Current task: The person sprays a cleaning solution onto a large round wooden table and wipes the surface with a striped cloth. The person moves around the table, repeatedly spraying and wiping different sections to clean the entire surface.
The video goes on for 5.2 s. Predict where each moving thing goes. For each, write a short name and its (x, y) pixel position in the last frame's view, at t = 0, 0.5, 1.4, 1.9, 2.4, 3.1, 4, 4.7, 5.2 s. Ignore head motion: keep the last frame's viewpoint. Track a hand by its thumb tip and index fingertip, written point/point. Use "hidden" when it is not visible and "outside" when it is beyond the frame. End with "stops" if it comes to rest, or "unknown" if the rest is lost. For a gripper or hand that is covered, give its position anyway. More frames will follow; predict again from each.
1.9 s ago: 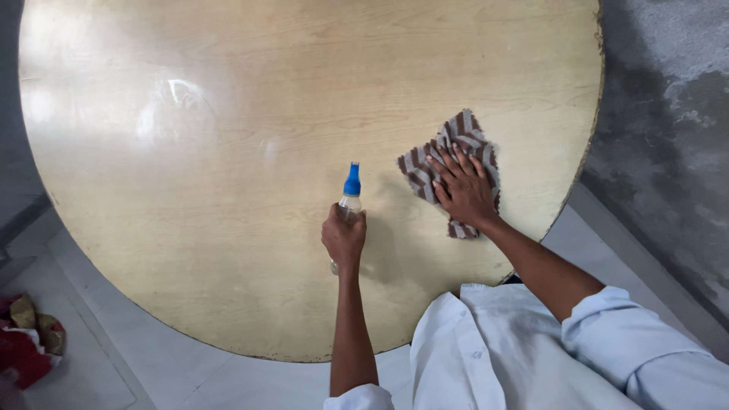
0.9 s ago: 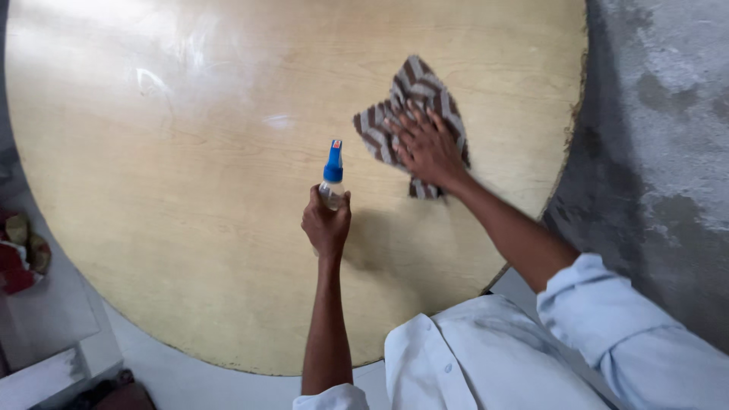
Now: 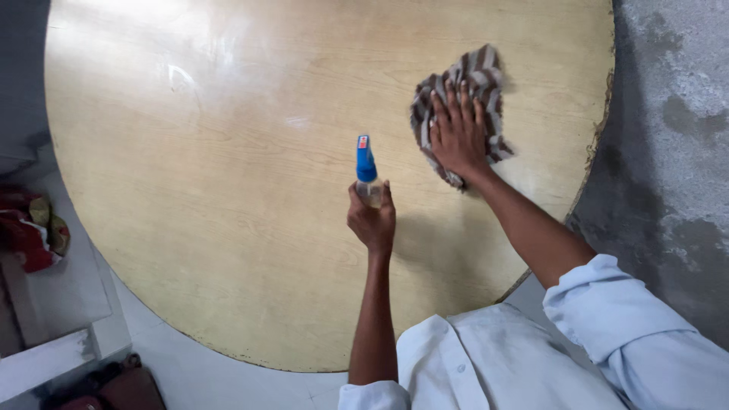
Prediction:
clear spray bottle with blue nozzle: (368, 188) (335, 201) (353, 189) (367, 186) (424, 160) (441, 151) (424, 97) (420, 91) (409, 95)
brown and grey striped cloth: (460, 117) (430, 216) (414, 76) (471, 131) (479, 115) (512, 122) (479, 24) outside (406, 25)
left hand: (387, 182)/(365, 182) (356, 190)/(339, 196) (370, 183)/(351, 186) (384, 178)/(369, 184) (436, 166)/(421, 167) (458, 154)/(440, 155) (445, 83)/(425, 96) (439, 81)/(422, 95) (426, 86)/(408, 100)
right hand: (433, 126)/(436, 94) (408, 231)/(394, 207) (392, 89)/(378, 66) (452, 152)/(437, 125) (469, 129)/(461, 98) (474, 139)/(478, 101) (449, 52)/(436, 19) (426, 17)/outside (394, 67)/(375, 42)

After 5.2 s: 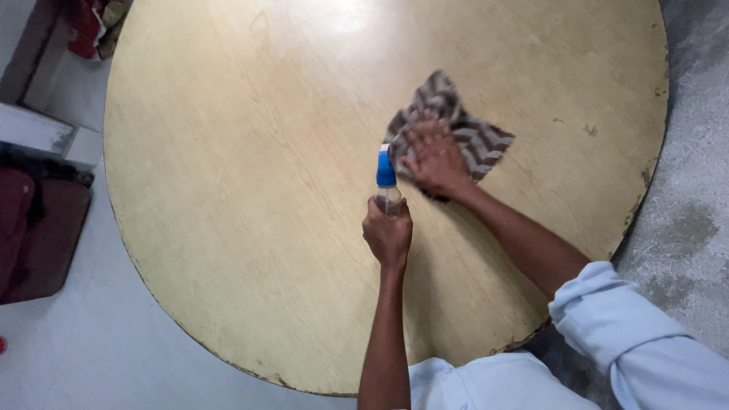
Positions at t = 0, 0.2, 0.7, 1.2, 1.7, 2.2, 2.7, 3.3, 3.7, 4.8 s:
clear spray bottle with blue nozzle: (387, 195) (387, 195) (383, 197) (389, 198) (397, 218) (393, 231) (385, 248) stops
brown and grey striped cloth: (442, 137) (398, 178) (412, 122) (509, 132) (463, 221) (506, 256) (477, 248) (491, 251) (478, 274) (479, 267)
left hand: (404, 200)/(384, 198) (404, 197)/(379, 192) (400, 199)/(379, 195) (405, 201)/(385, 196) (411, 220)/(391, 209) (408, 236)/(391, 227) (403, 251)/(385, 239) stops
right hand: (407, 159)/(411, 128) (375, 203)/(357, 182) (391, 139)/(379, 109) (472, 140)/(484, 108) (421, 236)/(424, 203) (465, 256)/(475, 225) (435, 264)/(434, 234) (441, 255)/(453, 225) (485, 258)/(464, 233) (456, 270)/(468, 241)

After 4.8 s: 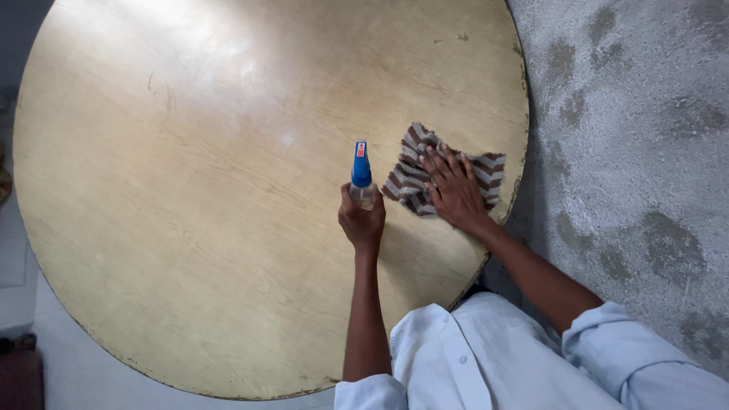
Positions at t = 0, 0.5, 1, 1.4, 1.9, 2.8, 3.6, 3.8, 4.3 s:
clear spray bottle with blue nozzle: (362, 194) (361, 190) (353, 182) (348, 187) (348, 183) (351, 172) (365, 199) (371, 190) (371, 177)
brown and grey striped cloth: (442, 173) (437, 155) (436, 111) (442, 107) (442, 107) (425, 145) (448, 172) (458, 201) (458, 149)
left hand: (376, 186)/(359, 184) (374, 183)/(357, 182) (366, 174)/(349, 179) (361, 175)/(348, 184) (361, 173)/(347, 180) (366, 168)/(348, 176) (378, 190)/(361, 188) (383, 187)/(366, 181) (381, 181)/(364, 171)
right hand: (426, 186)/(422, 157) (410, 166)/(403, 142) (390, 150)/(384, 130) (430, 98)/(390, 114) (418, 102)/(387, 117) (404, 168)/(392, 143) (433, 178)/(433, 150) (441, 207)/(445, 178) (435, 147)/(440, 117)

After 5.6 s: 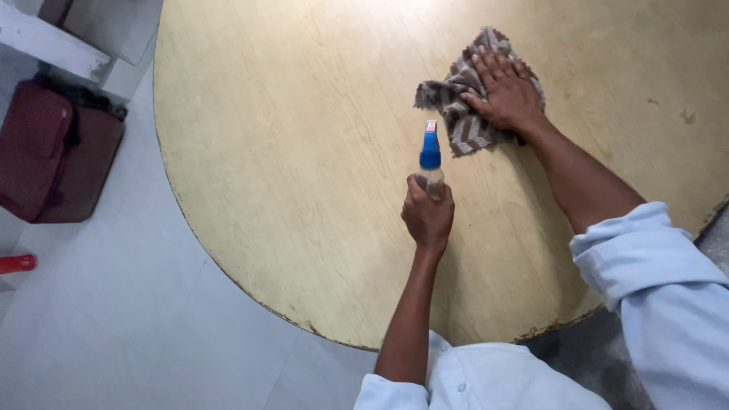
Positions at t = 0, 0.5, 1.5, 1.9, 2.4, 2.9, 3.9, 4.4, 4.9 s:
clear spray bottle with blue nozzle: (429, 177) (432, 201) (383, 251) (380, 245) (375, 237) (373, 243) (331, 212) (328, 183) (329, 159)
brown and grey striped cloth: (482, 95) (522, 195) (493, 275) (471, 234) (409, 213) (459, 238) (372, 246) (410, 227) (356, 201)
left hand: (442, 185)/(423, 178) (437, 210)/(422, 199) (381, 263)/(373, 248) (381, 257)/(371, 243) (379, 249)/(366, 234) (375, 256)/(366, 239) (332, 225)/(324, 209) (329, 196)/(322, 181) (332, 170)/(326, 153)
right hand: (464, 97)/(477, 57) (499, 196)/(530, 166) (485, 280)/(526, 261) (432, 222)/(470, 194) (389, 213)/(388, 182) (433, 235)/(459, 219) (353, 241)/(375, 221) (408, 227)/(427, 208) (349, 198)/(364, 169)

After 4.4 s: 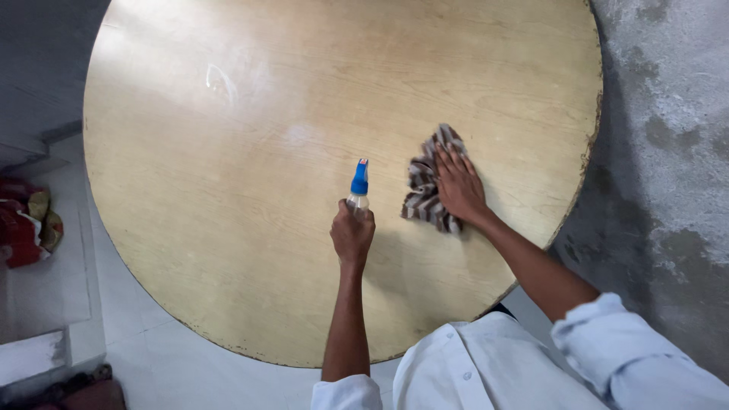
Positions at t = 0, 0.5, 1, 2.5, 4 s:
clear spray bottle with blue nozzle: (357, 203) (342, 186) (301, 167) (309, 168) (331, 248)
brown and grey striped cloth: (439, 181) (387, 196) (424, 122) (372, 130) (371, 227)
left hand: (367, 210)/(352, 206) (351, 191)/(335, 185) (310, 173)/(297, 168) (316, 176)/(303, 169) (341, 252)/(324, 250)
right hand: (438, 180)/(437, 155) (381, 200)/(371, 170) (417, 118)/(417, 86) (360, 135)/(362, 102) (354, 234)/(350, 205)

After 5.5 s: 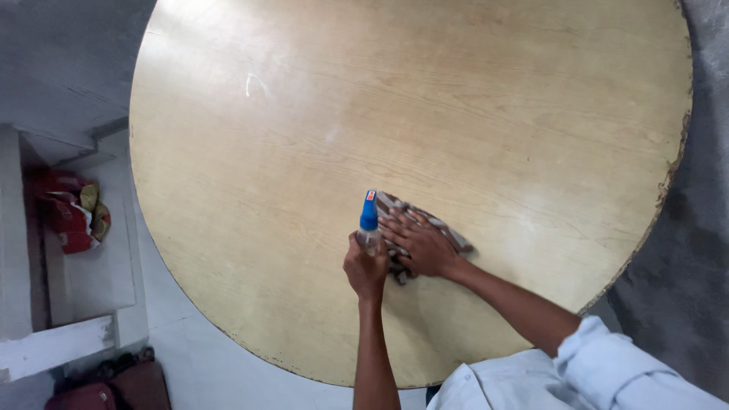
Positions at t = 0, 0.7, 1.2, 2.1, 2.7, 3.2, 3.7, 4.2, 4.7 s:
clear spray bottle with blue nozzle: (368, 237) (376, 235) (376, 246) (393, 244) (392, 235) (390, 234) (360, 258) (282, 273) (264, 233)
brown and grey striped cloth: (416, 235) (468, 195) (431, 256) (483, 278) (454, 215) (527, 193) (463, 269) (346, 302) (305, 246)
left hand: (382, 239)/(362, 233) (385, 242)/(369, 233) (388, 251)/(371, 240) (398, 255)/(386, 239) (398, 246)/(385, 233) (397, 246)/(385, 233) (365, 269)/(354, 254) (292, 279)/(279, 270) (275, 237)/(260, 231)
right hand: (401, 259)/(384, 229) (443, 202)/(449, 172) (404, 270)/(395, 245) (458, 279)/(468, 251) (424, 228)/(425, 189) (504, 201)/(523, 166) (433, 261)/(459, 242) (321, 306)/(327, 276) (284, 256)/(278, 221)

